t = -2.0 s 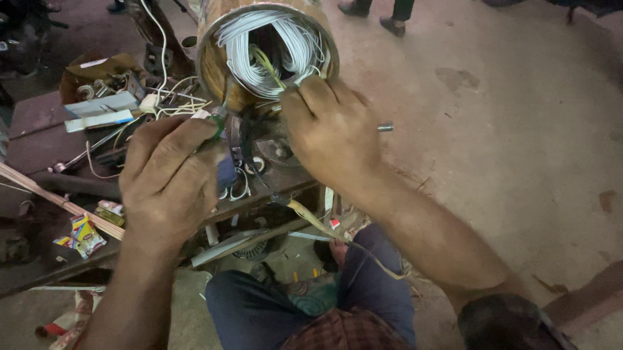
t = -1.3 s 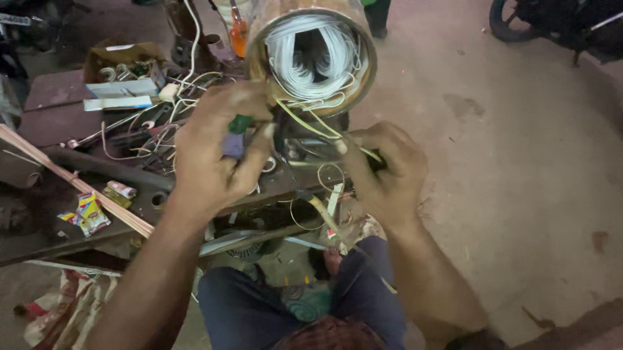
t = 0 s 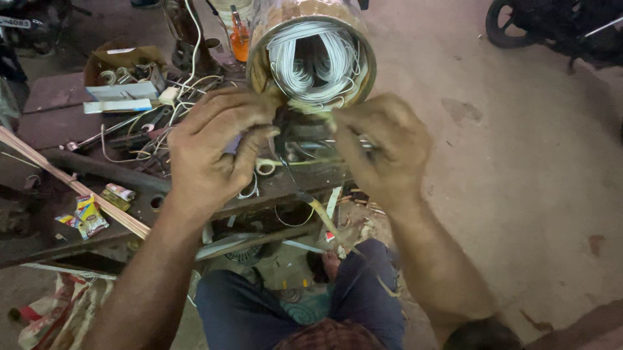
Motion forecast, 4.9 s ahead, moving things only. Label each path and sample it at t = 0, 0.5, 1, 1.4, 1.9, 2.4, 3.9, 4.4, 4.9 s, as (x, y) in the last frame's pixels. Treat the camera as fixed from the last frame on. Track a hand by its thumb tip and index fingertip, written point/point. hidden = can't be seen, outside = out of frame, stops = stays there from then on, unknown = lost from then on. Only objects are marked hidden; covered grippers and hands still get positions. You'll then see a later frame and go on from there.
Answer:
green-handled screwdriver: hidden (244, 119) (245, 116) (245, 116) (243, 119) (244, 102) hidden hidden hidden
thin yellow binding strap: (313, 110) (331, 82) hidden hidden hidden (320, 80) (321, 74) (346, 119) (348, 113)
flat beige cable with black-taped joint: (323, 214) (323, 214) (323, 214) (323, 214) (323, 214) (323, 214) (323, 214) (323, 214) (337, 201)
left hand: (274, 128)/(268, 114) (260, 120)/(247, 106) (259, 118)/(238, 102) (260, 120)/(240, 102) (255, 122)/(233, 109) (257, 104)/(265, 71) (261, 176)/(265, 180) (271, 141)/(265, 135) (271, 154)/(273, 146)
right hand: (338, 122)/(338, 116) (341, 98)/(336, 87) (330, 92)/(333, 86) (325, 99)/(330, 86) (314, 91)/(321, 85) (350, 107)/(341, 84) (343, 97)/(344, 72) (349, 192)/(345, 174) (344, 221)/(339, 216)

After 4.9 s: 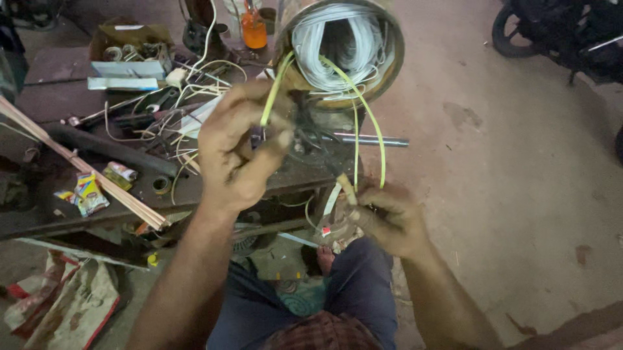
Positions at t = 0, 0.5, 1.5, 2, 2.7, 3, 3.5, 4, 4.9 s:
thin yellow binding strap: (362, 105) (374, 102) (377, 108) (391, 91) (376, 89) (368, 106) (381, 139) (295, 128) (304, 115)
flat beige cable with black-taped joint: (349, 191) (320, 133) (299, 179) (297, 181) (296, 187) (272, 197) (311, 203) stops
left hand: (284, 140)/(287, 132) (289, 129)/(319, 75) (314, 139)/(341, 97) (338, 126)/(353, 94) (336, 123)/(355, 110) (316, 124)/(324, 117) (238, 150)/(239, 141) (276, 186)/(276, 176) (278, 171)/(277, 165)
right hand: (349, 213)/(344, 208) (321, 169)/(314, 167) (417, 158)/(337, 160) (383, 129)/(406, 117) (375, 126)/(380, 117) (383, 128)/(378, 122) (439, 204)/(432, 191) (378, 193)/(378, 144) (316, 132)/(309, 143)

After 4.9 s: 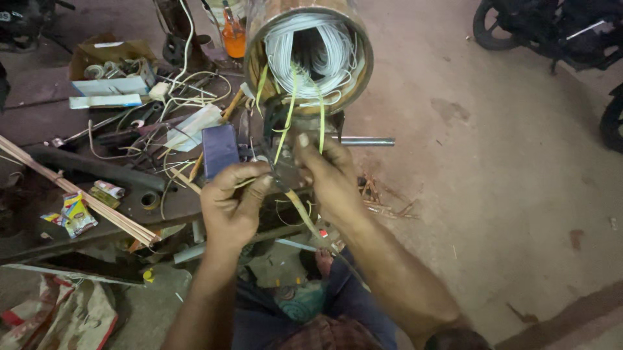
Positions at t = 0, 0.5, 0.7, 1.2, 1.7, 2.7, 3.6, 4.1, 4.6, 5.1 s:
thin yellow binding strap: (288, 122) (287, 121) (281, 110) (305, 68) (370, 68) (368, 65) (357, 141) (341, 130) (333, 135) (337, 134)
flat beige cable with black-taped joint: (301, 209) (309, 208) (302, 190) (290, 126) (293, 118) (250, 120) (307, 108) stops
left hand: (266, 179)/(264, 173) (286, 200)/(296, 194) (275, 173)/(284, 164) (266, 91)/(266, 72) (255, 86)/(274, 60) (252, 76)/(234, 54) (286, 78)/(280, 35) (288, 83)/(270, 43) (294, 102)/(275, 63) (300, 124)/(291, 99)
right hand: (301, 138)/(295, 149) (284, 160)/(276, 160) (285, 149)/(283, 153) (292, 96)/(284, 101) (409, 106)/(401, 102) (385, 70)/(359, 92) (358, 137)/(352, 132) (371, 160)/(360, 171) (367, 168)/(355, 182) (386, 160)/(365, 178)

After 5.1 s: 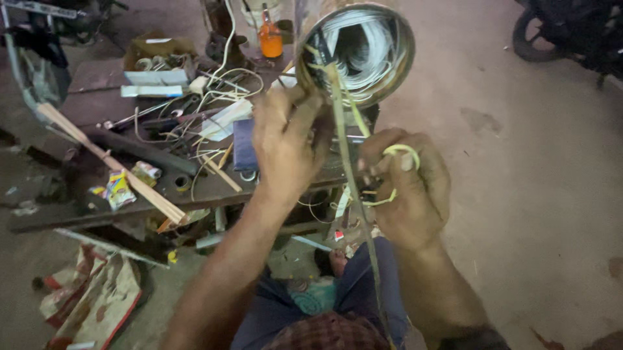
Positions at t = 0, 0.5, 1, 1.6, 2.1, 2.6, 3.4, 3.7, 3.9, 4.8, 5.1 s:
thin yellow binding strap: (362, 126) (370, 116) (322, 111) (350, 128) (359, 142) (309, 153) (337, 108) (331, 111) (328, 117) (343, 116) (350, 104)
flat beige cable with black-taped joint: (338, 100) (338, 100) (338, 100) (328, 102) (325, 100) (316, 108) stops
left hand: (327, 119)/(320, 94) (315, 85)/(289, 32) (324, 70)/(289, 13) (326, 115)/(323, 98) (321, 108)/(325, 93) (277, 109)/(285, 102) (255, 69)/(256, 37) (259, 68)/(265, 36) (264, 73)/(265, 39) (276, 83)/(267, 90) (268, 96)/(259, 109)
right hand: (408, 154)/(387, 171) (430, 146)/(405, 159) (317, 165)/(307, 173) (419, 188)/(386, 197) (461, 198)/(423, 206) (406, 160)/(382, 151) (344, 125)/(337, 114) (336, 130)/(327, 124) (334, 139)/(325, 136) (353, 131)/(343, 130) (353, 115)/(335, 121)

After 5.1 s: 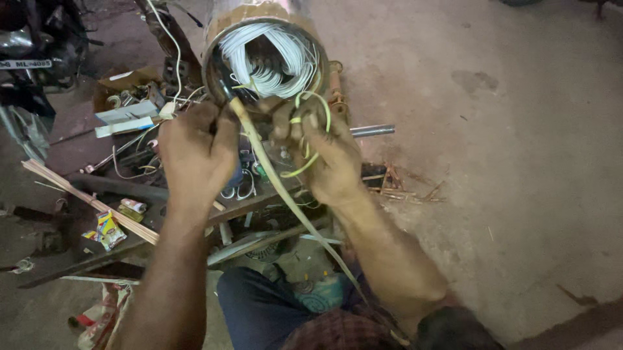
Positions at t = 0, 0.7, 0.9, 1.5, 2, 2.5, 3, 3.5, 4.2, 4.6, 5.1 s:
thin yellow binding strap: (307, 107) (278, 124) (285, 131) (270, 123) (277, 145) (277, 152) (282, 167) (285, 177) (328, 171) (307, 197) (283, 188)
left hand: (223, 116)/(219, 129) (235, 127)/(236, 142) (242, 142)/(234, 161) (232, 150)/(235, 132) (238, 141)/(242, 140) (252, 170)/(250, 157) (258, 190)/(276, 146) (267, 204)/(274, 144) (274, 163)/(279, 151) (265, 167)/(263, 160) (264, 166)/(269, 158)
right hand: (308, 119)/(292, 128) (264, 133)/(253, 120) (264, 145)/(260, 138) (291, 172)/(282, 178) (293, 193)/(285, 192) (287, 202)/(283, 198) (276, 212)/(282, 214) (283, 237)/(287, 237) (422, 107)/(406, 122) (432, 148)/(443, 126) (309, 164)/(304, 153)

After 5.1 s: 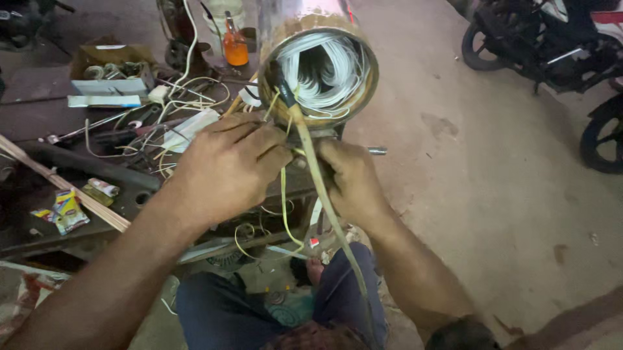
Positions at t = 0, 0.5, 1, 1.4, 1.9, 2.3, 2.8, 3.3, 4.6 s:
thin yellow binding strap: (284, 190) (272, 126) (283, 194) (275, 201) (259, 224) (254, 221) (280, 203) (330, 191) (248, 168)
flat beige cable with black-taped joint: (307, 139) (307, 139) (305, 140) (303, 139) (298, 142) (292, 146) (303, 138) stops
left hand: (272, 164)/(278, 156) (279, 160)/(275, 159) (274, 159)/(271, 158) (275, 166)/(268, 165) (275, 178)/(273, 175) (269, 181)/(266, 175) (276, 194)/(284, 179) (301, 199)/(296, 183) (288, 142)/(293, 151)
right hand: (310, 170)/(307, 159) (322, 142)/(307, 121) (291, 127)/(259, 114) (298, 126)/(286, 118) (322, 134)/(296, 115) (301, 144)/(288, 128) (301, 139)/(287, 119) (364, 144)/(384, 137) (381, 95)/(363, 102)

